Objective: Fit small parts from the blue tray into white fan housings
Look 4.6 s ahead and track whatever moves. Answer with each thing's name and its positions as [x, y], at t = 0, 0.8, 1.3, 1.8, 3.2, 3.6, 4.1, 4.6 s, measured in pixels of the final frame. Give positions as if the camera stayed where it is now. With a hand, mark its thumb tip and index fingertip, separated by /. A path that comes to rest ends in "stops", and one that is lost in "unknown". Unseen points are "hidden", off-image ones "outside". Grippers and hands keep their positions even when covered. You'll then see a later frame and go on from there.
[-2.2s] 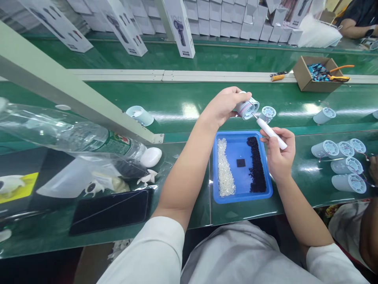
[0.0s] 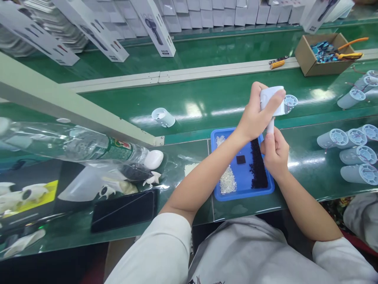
white pen-shaped tool: [270, 126] [256, 137] [252, 140] [264, 137] [255, 143] [256, 143] [255, 143] [270, 135]
white fan housing: [273, 101] [223, 100] [299, 99] stops
white fan housing: [163, 118] [163, 118] [163, 118] [183, 120] [192, 100] [192, 99] [191, 84] [230, 95]
left hand: [283, 90]/[266, 98] [231, 110]/[226, 94] [216, 102]/[207, 91] [195, 117]/[196, 107] [208, 98]/[211, 84] [207, 97]/[210, 81] [208, 62]/[192, 67] [232, 76]/[233, 81]
right hand: [266, 135]/[254, 128] [250, 140]/[255, 138] [244, 139]/[247, 141] [253, 131]/[260, 139] [246, 140]/[251, 145] [246, 139]/[252, 145] [245, 142]/[250, 145] [264, 134]/[267, 131]

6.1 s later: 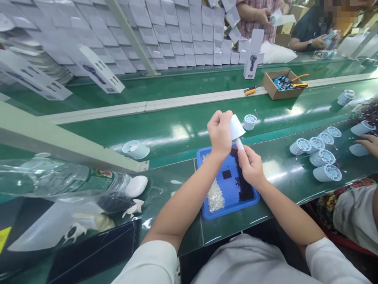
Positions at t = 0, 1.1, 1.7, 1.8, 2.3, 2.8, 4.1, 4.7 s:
white pen-shaped tool: [240, 146] [243, 143] [239, 144] [238, 144] [237, 149] [227, 158] [236, 156] [237, 156]
white fan housing: [236, 127] [238, 124] [214, 127] [215, 130] [249, 125] stops
white fan housing: [136, 149] [136, 149] [136, 149] [136, 149] [136, 149] [175, 140] [184, 106] [189, 100]
left hand: [229, 107]/[220, 127] [250, 113]/[235, 116] [220, 130]/[215, 124] [219, 132]/[217, 126] [187, 135]/[178, 132] [189, 136]/[193, 132] [186, 93]/[189, 94] [186, 86]/[194, 90]
right hand: [238, 149]/[230, 148] [240, 147]/[233, 147] [236, 150]/[231, 148] [236, 149]/[231, 149] [234, 152]/[239, 150] [226, 158]/[225, 156] [232, 152]/[235, 155] [230, 153]/[234, 157]

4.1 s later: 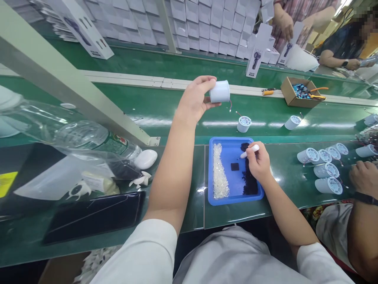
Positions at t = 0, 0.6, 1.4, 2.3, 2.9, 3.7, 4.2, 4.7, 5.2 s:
white pen-shaped tool: [249, 151] [250, 152] [262, 139] [249, 148] [248, 146] [254, 140] [256, 139] [262, 139] [259, 139]
white fan housing: [220, 92] [227, 87] [257, 113] hidden [335, 133] [246, 127] [259, 125] stops
left hand: [215, 81]/[217, 82] [217, 73]/[223, 79] [250, 107]/[247, 111] [261, 112]/[242, 123] [263, 119]/[245, 121] [229, 127]/[224, 119] [219, 127]/[219, 126] [215, 124]/[216, 125] [212, 122]/[212, 124]
right hand: [248, 147]/[248, 151] [246, 148]/[246, 152] [263, 142]/[261, 137] [245, 149]/[237, 148] [243, 146]/[239, 145] [250, 142]/[247, 144] [251, 140]/[249, 141] [259, 140]/[261, 140] [254, 140]/[258, 139]

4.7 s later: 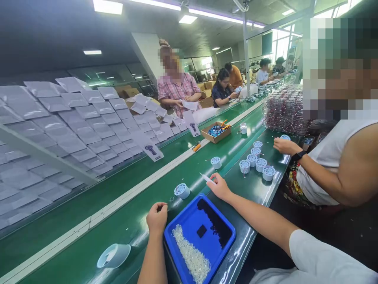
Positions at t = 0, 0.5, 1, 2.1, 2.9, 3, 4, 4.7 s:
white pen-shaped tool: [210, 181] [209, 182] [207, 179] [201, 187] [182, 208] [182, 209] [194, 194] [190, 201]
white fan housing: [113, 256] [113, 256] [113, 256] [142, 231] [139, 231] [140, 230] [109, 226] [97, 228]
left hand: [165, 207]/[166, 207] [162, 208]/[162, 210] [162, 209]/[163, 209] [157, 211]/[153, 209] [165, 207]/[162, 202] [166, 206]/[163, 202] [140, 198]/[127, 197] [115, 194]/[118, 201]
right hand: [208, 183]/[210, 181] [207, 186]/[208, 182] [201, 182]/[205, 184] [197, 187]/[199, 188] [175, 212]/[183, 208] [174, 213]/[182, 209] [186, 196]/[194, 197] [182, 204]/[190, 203]

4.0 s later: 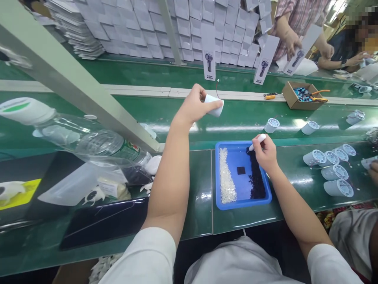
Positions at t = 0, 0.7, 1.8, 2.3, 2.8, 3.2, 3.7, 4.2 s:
white pen-shaped tool: [258, 142] [251, 145] [249, 145] [250, 156] [255, 165] [257, 156] [251, 153] [258, 149]
white fan housing: [214, 105] [212, 97] [219, 102] [222, 101] [221, 98] [224, 100] [225, 103] [237, 116]
left hand: [219, 104]/[210, 95] [213, 82]/[209, 92] [221, 93]/[216, 96] [223, 94]/[218, 96] [221, 90]/[214, 92] [223, 94]/[218, 95] [226, 97]/[220, 99] [240, 106]/[233, 111]
right hand: [252, 138]/[254, 144] [247, 141]/[247, 146] [242, 144]/[246, 150] [241, 153]/[252, 158] [247, 163]/[258, 167] [245, 151]/[259, 159] [240, 148]/[254, 156] [249, 143]/[257, 146]

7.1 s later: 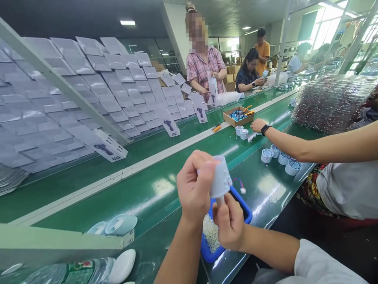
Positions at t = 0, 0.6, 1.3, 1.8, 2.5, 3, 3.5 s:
white pen-shaped tool: [221, 204] [219, 151] [213, 182] [213, 180] [214, 175] [213, 184] [212, 186]
white fan housing: [219, 177] [184, 152] [182, 178] stops
white fan housing: [121, 224] [121, 224] [121, 224] [121, 224] [170, 188] [176, 167] [172, 158]
left hand: [212, 162]/[207, 182] [202, 155]/[174, 151] [164, 186]/[157, 191] [173, 175]/[171, 184] [178, 187]/[174, 180] [179, 166]/[176, 160] [167, 153]/[160, 157]
right hand: [216, 210]/[203, 205] [218, 155]/[214, 159] [207, 183]/[214, 184] [207, 181]/[212, 181] [210, 175]/[213, 175] [206, 185]/[212, 185] [206, 190]/[211, 189]

